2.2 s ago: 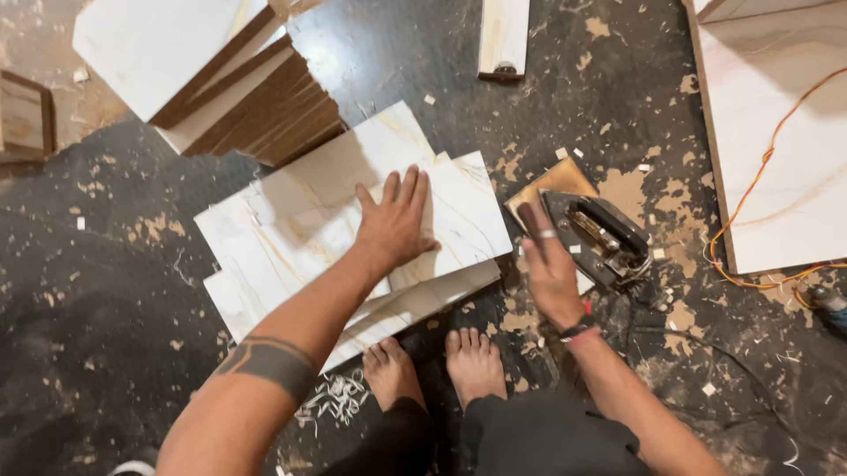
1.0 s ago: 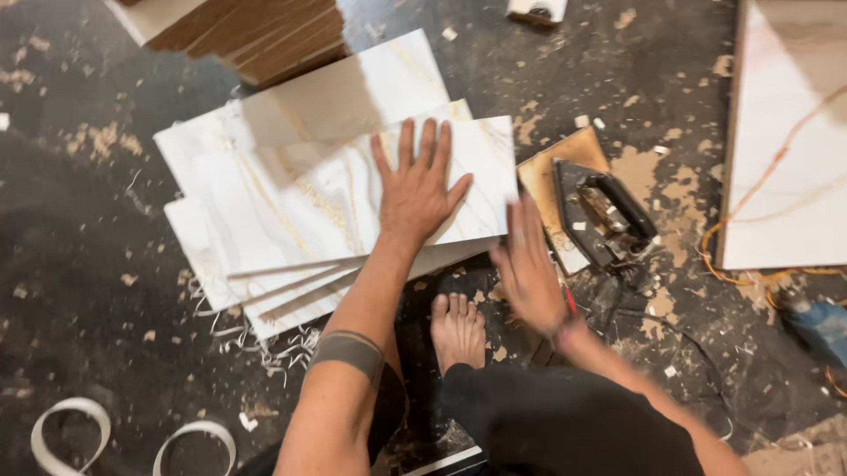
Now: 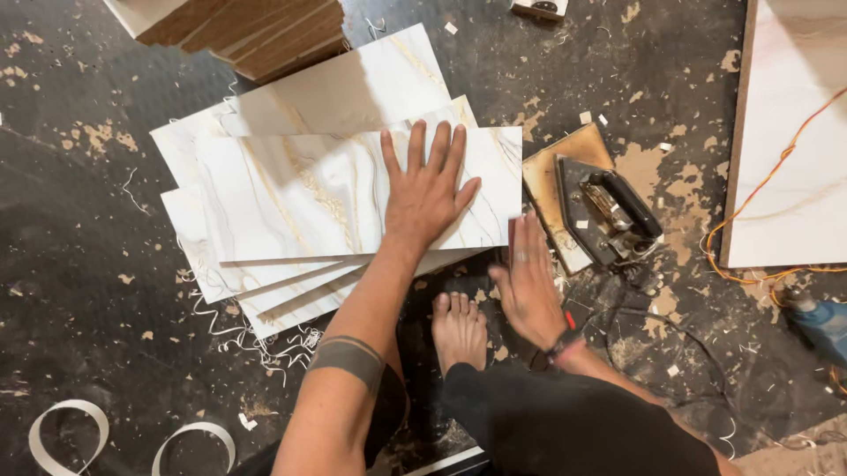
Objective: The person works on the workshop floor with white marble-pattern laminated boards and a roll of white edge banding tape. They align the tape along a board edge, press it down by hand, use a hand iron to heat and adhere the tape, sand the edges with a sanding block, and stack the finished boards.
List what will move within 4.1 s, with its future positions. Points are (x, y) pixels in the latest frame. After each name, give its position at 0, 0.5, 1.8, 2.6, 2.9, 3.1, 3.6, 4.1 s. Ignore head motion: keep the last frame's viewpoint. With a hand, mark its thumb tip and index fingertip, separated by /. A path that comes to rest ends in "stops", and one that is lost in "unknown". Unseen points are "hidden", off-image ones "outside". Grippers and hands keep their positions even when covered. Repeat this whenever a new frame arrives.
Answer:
white marble-pattern board with gold veins: (364, 194) (374, 197) (392, 165) (393, 156) (392, 157) (396, 164) (391, 170) (392, 163)
dark red sanding block: (517, 238) (542, 194) (462, 293) (446, 151) (453, 258) (447, 189) (448, 238) hidden
left hand: (476, 178)/(457, 127) (479, 231)/(483, 181) (424, 158)/(409, 114) (409, 165)/(401, 122) (404, 163)/(388, 121) (401, 164)/(387, 122) (392, 143)/(374, 99) (396, 155)/(361, 104)
right hand: (491, 256)/(521, 204) (530, 207)/(540, 178) (443, 316)/(459, 266) (422, 180)/(446, 130) (426, 273)/(450, 220) (426, 219)/(449, 165) (423, 271)/(451, 215) (419, 69)/(444, 30)

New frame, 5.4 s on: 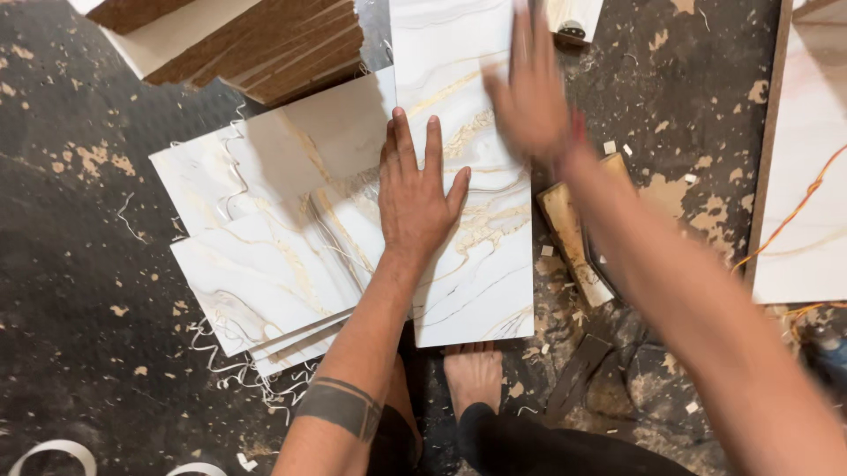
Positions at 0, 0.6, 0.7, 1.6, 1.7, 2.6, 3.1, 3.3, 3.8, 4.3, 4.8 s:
white marble-pattern board with gold veins: (463, 159) (463, 160) (459, 160) (368, 230) (352, 223) (370, 230) (401, 223) (409, 224) (409, 221) (391, 228) (389, 221)
dark red sanding block: (521, 33) hidden hidden (513, 111) (516, 190) (532, 104) (297, 165) (291, 173) (250, 183) (484, 125) (473, 112)
left hand: (468, 169)/(431, 116) (458, 176)/(423, 121) (459, 177)/(425, 121) (437, 182)/(436, 142) (439, 185)/(440, 143) (464, 207)/(475, 161) (485, 269)/(503, 216) (494, 251)/(507, 200) (498, 260)/(512, 211) (476, 258)/(505, 219) (473, 255)/(492, 208)
right hand: (482, 76)/(525, 2) (477, 26)/(499, 19) unknown

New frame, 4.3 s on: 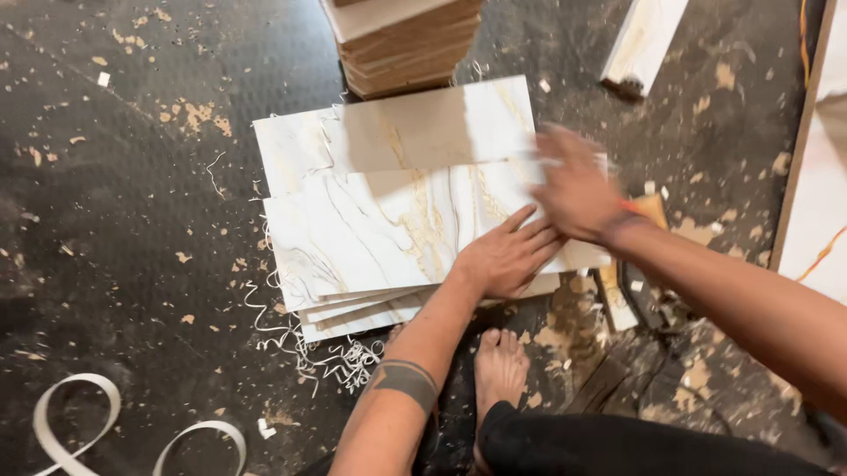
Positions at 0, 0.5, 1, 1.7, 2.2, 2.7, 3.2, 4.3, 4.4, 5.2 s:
white marble-pattern board with gold veins: (450, 227) (454, 220) (452, 217) (508, 232) outside outside outside outside stops
white marble-pattern board with gray and gold veins: (294, 258) (294, 258) (294, 258) (294, 258) (294, 258) (294, 258) (294, 258) (441, 207) (441, 209) (473, 195)
dark red sanding block: (562, 143) (553, 130) (591, 173) (659, 226) (838, 397) (769, 321) (825, 230) (594, 156) (561, 176) (558, 136)
left hand: (528, 269)/(563, 236) (525, 266)/(551, 224) (406, 199)/(393, 142) (362, 161)/(337, 141) (355, 110)/(350, 97) (328, 142)/(333, 130) (313, 152)/(321, 147) (445, 205)/(434, 144) (479, 208)/(452, 143) (510, 197)/(496, 149)
right hand: (519, 191)/(524, 153) (511, 174)/(508, 124) (579, 163)/(590, 147) (633, 231)/(620, 202) outside (821, 315)/(805, 310) outside (590, 172)/(600, 140) (558, 190)/(572, 159) (527, 177)/(567, 127)

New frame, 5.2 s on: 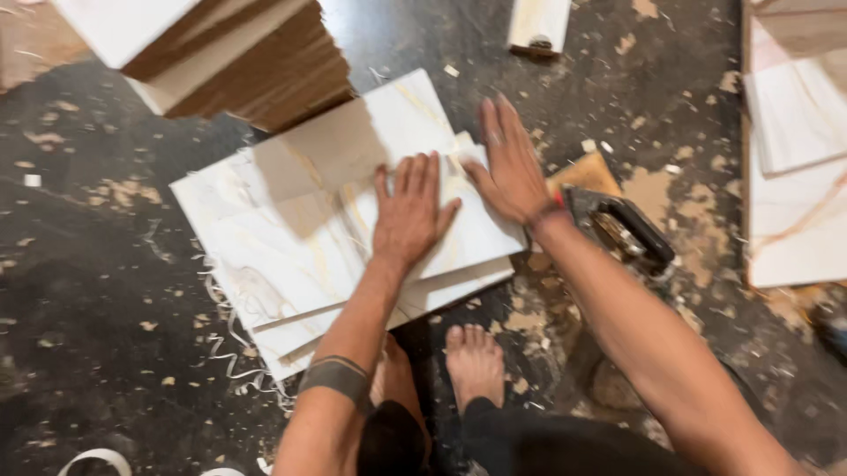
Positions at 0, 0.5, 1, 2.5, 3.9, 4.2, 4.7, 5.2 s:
white marble-pattern board with gray and gold veins: (371, 231) (372, 237) (371, 234) (447, 176) (455, 172) (470, 186) (474, 191) (493, 193)
dark red sanding block: (488, 124) (494, 122) (501, 130) (563, 286) (501, 119) (543, 282) (497, 63) (537, 160)
left hand: (458, 199)/(430, 154) (463, 202)/(438, 158) (468, 207)/(447, 164) (483, 167)/(458, 118) (482, 199)/(473, 153) (488, 211)/(481, 164) (493, 222)/(486, 174) (503, 229)/(501, 183)
right hand: (468, 174)/(497, 112) (472, 179)/(504, 119) (479, 175)/(508, 116) (549, 297)/(570, 267) (482, 164)/(508, 105) (516, 296)/(541, 236) (477, 101)/(505, 34) (515, 191)/(540, 133)

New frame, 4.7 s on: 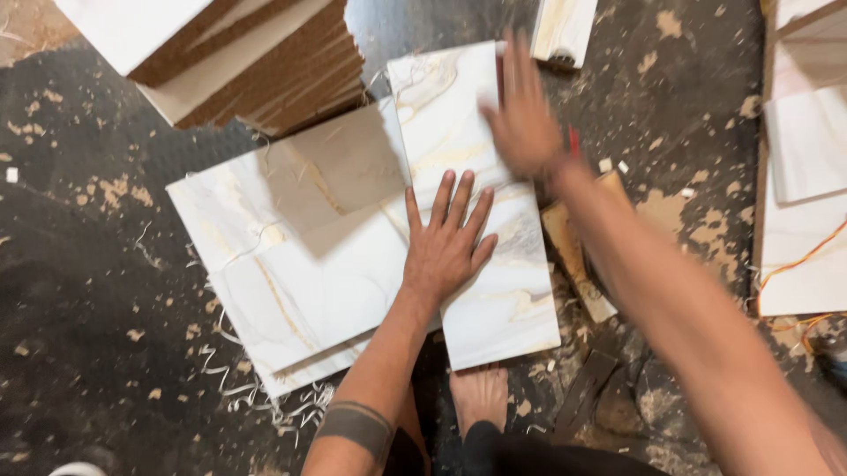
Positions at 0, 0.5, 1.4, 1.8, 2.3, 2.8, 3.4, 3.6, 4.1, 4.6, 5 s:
white marble-pattern board with gray and gold veins: (474, 201) (493, 206) (485, 206) (454, 207) (385, 232) (390, 239) (393, 241) (388, 243) (393, 239) (384, 230) (372, 213)
dark red sanding block: (506, 73) (541, 174) (523, 78) (561, 83) (538, 261) (529, 270) (539, 243) (531, 149) (534, 151) (542, 220) (556, 199)
left hand: (494, 236)/(488, 187) (503, 243)/(503, 197) (494, 242)/(496, 200) (449, 228)/(466, 197) (446, 198)/(431, 164) (459, 203)/(438, 170) (458, 205)/(443, 177) (455, 198)/(440, 171) (449, 197)/(434, 170) (421, 210)/(394, 166) (413, 214)/(399, 188)
right hand: (483, 111)/(515, 43) (518, 205)/(546, 148) (498, 110)/(529, 49) (542, 102)/(557, 68) (516, 274)/(547, 229) (510, 282)/(537, 232) (515, 250)/(545, 202) (510, 184)/(541, 138) (510, 175)/(532, 133) (524, 236)/(526, 206) (542, 208)/(554, 170)

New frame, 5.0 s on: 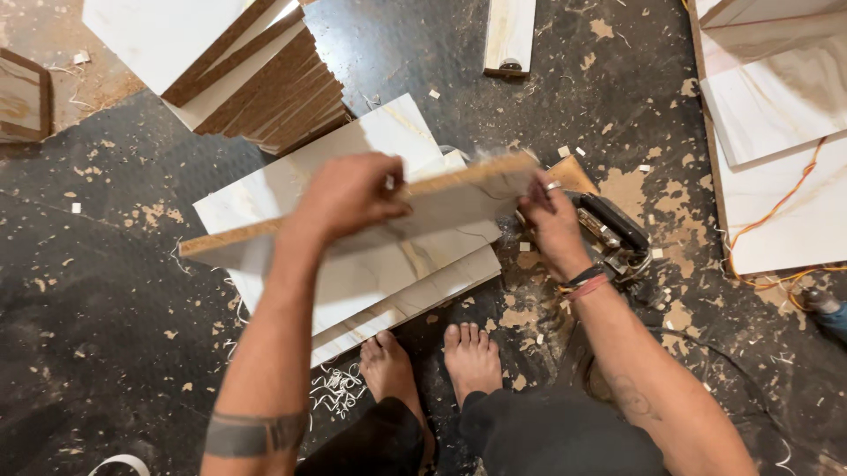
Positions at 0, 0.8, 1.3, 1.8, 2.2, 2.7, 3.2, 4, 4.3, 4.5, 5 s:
white marble-pattern board with gray and gold veins: (371, 218) (404, 262) (406, 262) (414, 265) (401, 268) (395, 274) (395, 272) (462, 283) (458, 236) (438, 218) (449, 195)
dark red sanding block: (537, 192) (551, 210) (543, 219) (551, 237) (550, 271) (504, 172) (516, 182) (602, 323) (590, 299) (550, 311) (540, 276)
left hand: (403, 212)/(390, 192) (432, 291)/(448, 264) (432, 302)/(453, 270) (454, 286)/(455, 279) (456, 294)/(448, 261) (456, 248)/(432, 207) (456, 244)/(432, 205) (420, 232)/(374, 208) (460, 209)/(430, 164) (415, 203)/(364, 179) (441, 188)/(399, 153)
right hand: (525, 201)/(532, 167) (553, 234)/(551, 185) (533, 273)/(513, 228) (543, 269)/(545, 219) (539, 290)/(554, 250) (483, 212)/(512, 163) (494, 220)/(520, 176) (591, 322)/(599, 306) (576, 299)/(582, 285) (545, 297)/(548, 282) (530, 298)/(544, 259)

